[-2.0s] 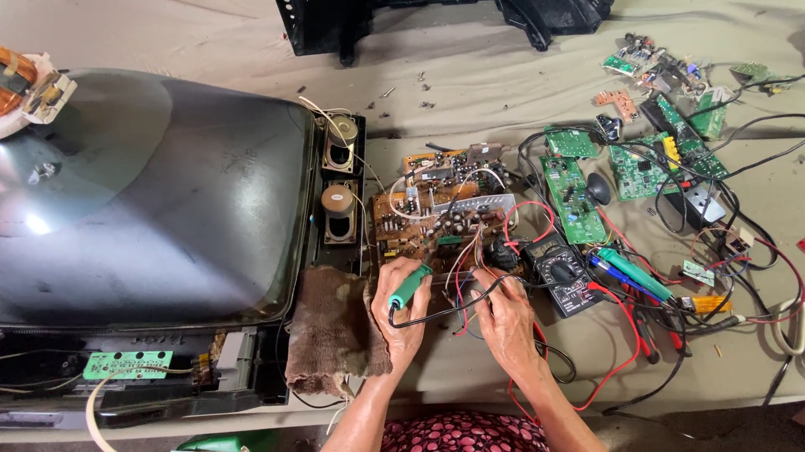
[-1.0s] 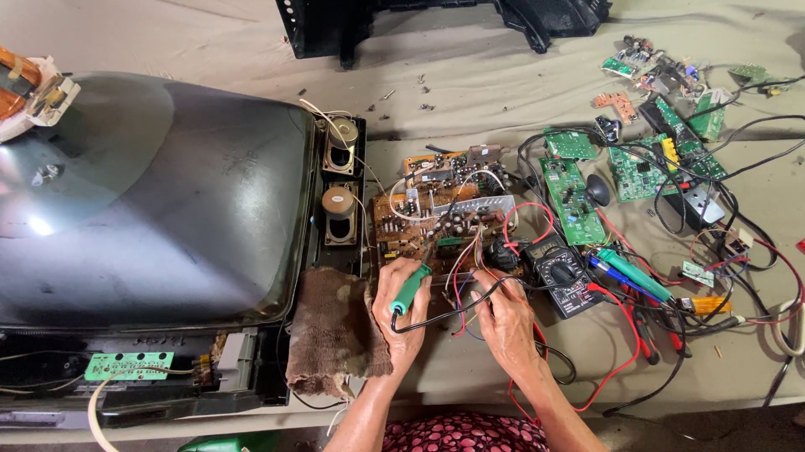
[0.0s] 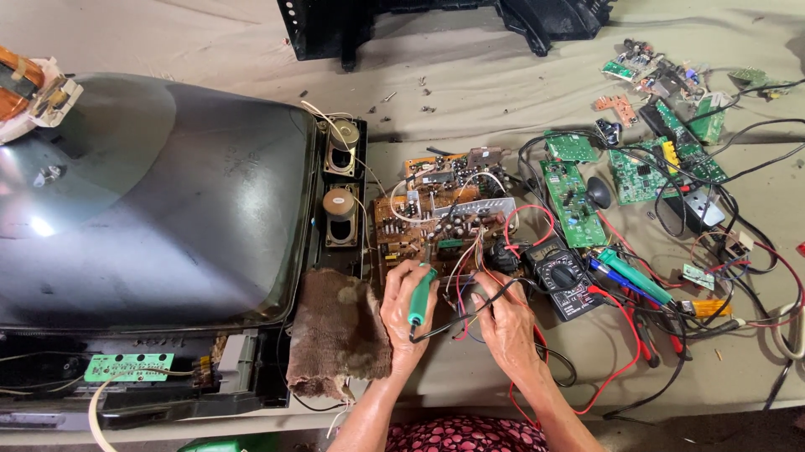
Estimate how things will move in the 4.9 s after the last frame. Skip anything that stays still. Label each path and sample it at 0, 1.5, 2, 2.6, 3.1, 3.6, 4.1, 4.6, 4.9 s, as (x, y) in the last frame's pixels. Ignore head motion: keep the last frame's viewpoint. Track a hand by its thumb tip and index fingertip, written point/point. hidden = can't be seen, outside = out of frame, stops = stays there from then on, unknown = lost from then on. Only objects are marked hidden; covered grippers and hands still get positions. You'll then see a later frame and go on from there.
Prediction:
green-handled soldering iron: (423, 289) (418, 282) (420, 278) (419, 275) stops
left hand: (434, 283)/(429, 268) (429, 275)/(426, 261) (433, 273)/(427, 257) (432, 268)/(429, 253) stops

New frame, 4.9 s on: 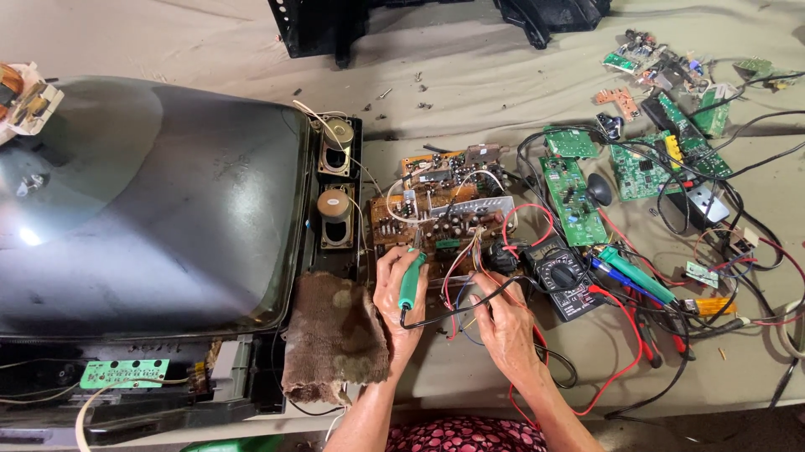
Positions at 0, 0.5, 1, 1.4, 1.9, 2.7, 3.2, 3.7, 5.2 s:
green-handled soldering iron: (411, 275) (411, 274) (410, 269) (411, 266) (411, 265) (406, 265) (406, 264) (403, 264) (402, 257)
left hand: (423, 266)/(422, 256) (420, 266)/(421, 254) (422, 262)/(421, 251) (424, 258)/(423, 248) (422, 257)/(421, 247) (418, 255)/(418, 247) (418, 256)/(418, 246) (416, 257)/(415, 246) (414, 252)/(415, 241)

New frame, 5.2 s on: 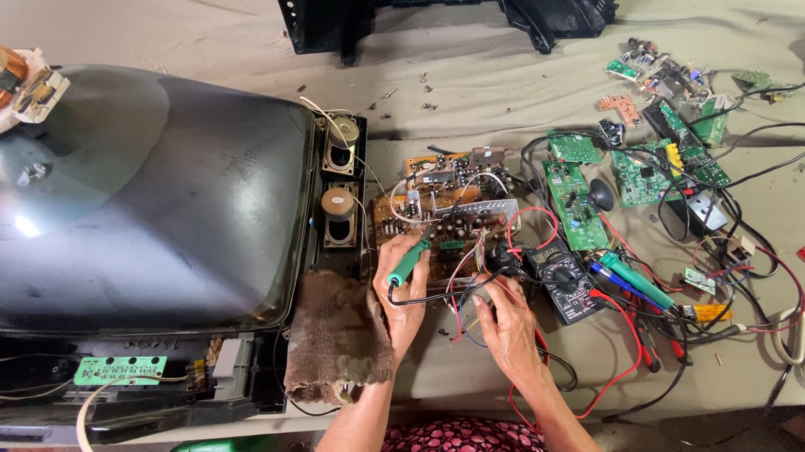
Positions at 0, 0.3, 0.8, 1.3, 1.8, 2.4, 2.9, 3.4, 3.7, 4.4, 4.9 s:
green-handled soldering iron: (410, 259) (412, 257) (414, 257) (415, 275) (439, 294) (478, 309) (566, 271) (546, 234) (533, 236) (557, 180) (545, 179)
left hand: (422, 253)/(423, 242) (425, 250)/(425, 242) (427, 250)/(426, 240) (425, 268)/(425, 255) (451, 282)/(445, 267) (481, 299)/(479, 274) (461, 292)/(444, 262) (417, 295)/(405, 272) (417, 294)/(406, 271) (418, 294)/(412, 273) (417, 293)/(412, 273)
right hand: (478, 297)/(475, 279) (478, 297)/(476, 277) (479, 298)/(477, 278) (475, 313)/(478, 283) (507, 368)/(526, 327) (453, 371)/(482, 307) (575, 285)/(589, 271) (554, 235)/(568, 230) (539, 234)/(552, 230) (568, 159)/(570, 162) (553, 155)/(556, 163)

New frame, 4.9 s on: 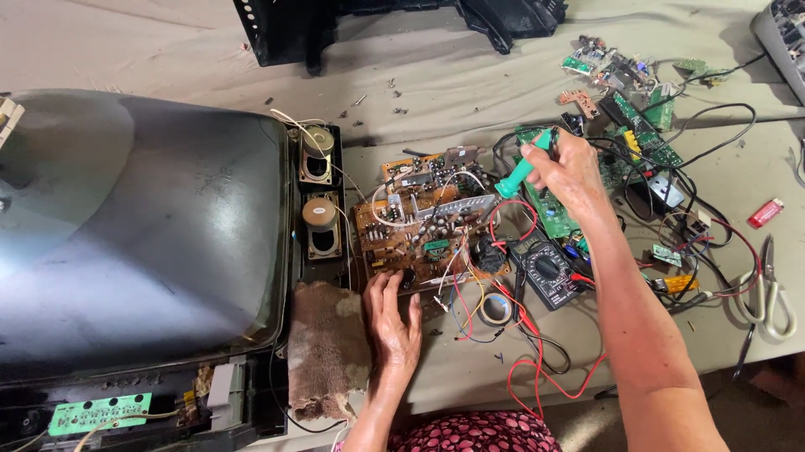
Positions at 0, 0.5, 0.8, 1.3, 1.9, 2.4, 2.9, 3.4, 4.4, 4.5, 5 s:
green-handled soldering iron: (521, 172) (522, 172) (521, 174) (516, 168) (512, 167) (518, 169) (523, 173) (560, 172) (463, 211) (461, 213) (460, 217)
right hand: (525, 149)/(529, 156) (529, 148)/(533, 153) (527, 149)/(531, 153) (519, 144)/(524, 153) (512, 143)/(519, 153) (522, 145)/(527, 153) (530, 149)/(532, 154) (579, 154)/(577, 152) (458, 198)/(461, 192) (455, 201)/(460, 195) (456, 204)/(459, 200)

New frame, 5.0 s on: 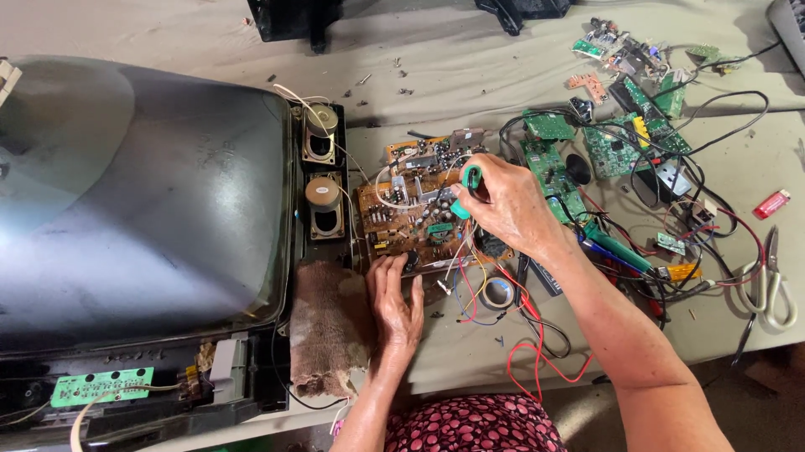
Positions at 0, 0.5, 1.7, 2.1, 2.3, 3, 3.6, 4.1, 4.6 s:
green-handled soldering iron: (465, 197) (469, 200) (480, 234) (484, 233) (485, 233) (487, 232) (487, 233) (492, 232) (499, 228)
right hand: (461, 184)/(464, 179) (465, 187)/(468, 183) (481, 237)/(477, 230) (489, 233)/(486, 223) (489, 234)/(488, 223) (490, 234)/(490, 225) (492, 232)/(492, 226) (498, 228)/(498, 222) (506, 222)/(507, 218)

